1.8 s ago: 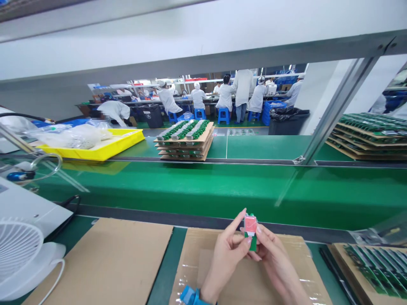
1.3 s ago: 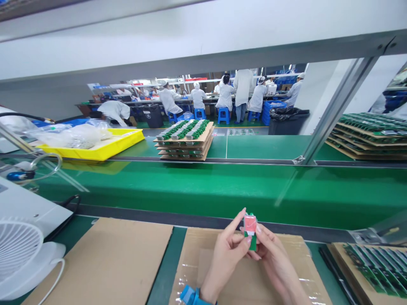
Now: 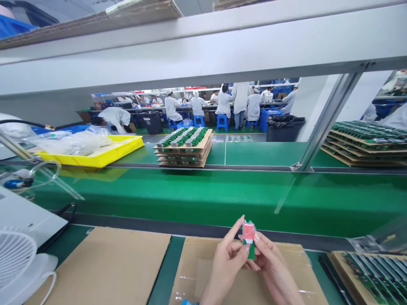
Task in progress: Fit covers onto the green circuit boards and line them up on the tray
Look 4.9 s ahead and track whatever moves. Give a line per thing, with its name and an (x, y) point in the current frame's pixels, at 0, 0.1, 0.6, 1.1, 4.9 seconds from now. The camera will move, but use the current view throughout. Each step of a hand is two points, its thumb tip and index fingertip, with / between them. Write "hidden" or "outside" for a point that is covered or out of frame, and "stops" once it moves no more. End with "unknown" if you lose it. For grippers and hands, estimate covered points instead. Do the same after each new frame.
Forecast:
green circuit board with display cover: (249, 239) (249, 239) (247, 235) (241, 232) (249, 247)
left hand: (252, 244)/(240, 218) (252, 244)/(241, 217) (250, 241)/(235, 216) (247, 237)/(232, 212) (252, 255)/(243, 226)
right hand: (255, 235)/(246, 237) (255, 235)/(245, 236) (254, 230)/(243, 232) (249, 230)/(238, 229) unknown

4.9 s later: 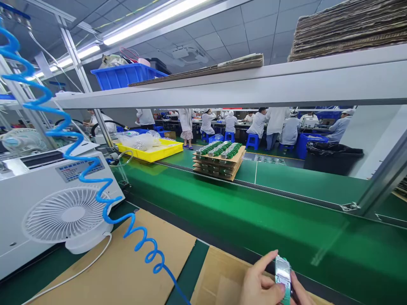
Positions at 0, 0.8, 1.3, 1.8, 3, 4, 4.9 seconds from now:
green circuit board with display cover: (283, 279) (278, 281) (278, 279) (278, 279) hidden outside outside
left hand: (290, 287)/(274, 253) (284, 288)/(269, 259) (283, 287)/(268, 259) (283, 285)/(268, 258) (294, 268)/(273, 242) (292, 268)/(270, 241) (289, 264)/(265, 237)

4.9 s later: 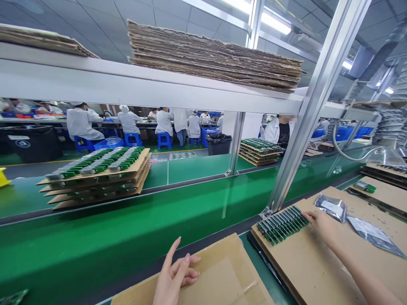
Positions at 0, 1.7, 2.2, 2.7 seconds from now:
green circuit board with display cover: (300, 216) (310, 216) hidden hidden
bare green circuit board: (13, 298) (13, 298) (99, 284) outside
right hand: (301, 214)/(304, 217) (194, 255)/(186, 251) (182, 286)/(181, 299) unknown

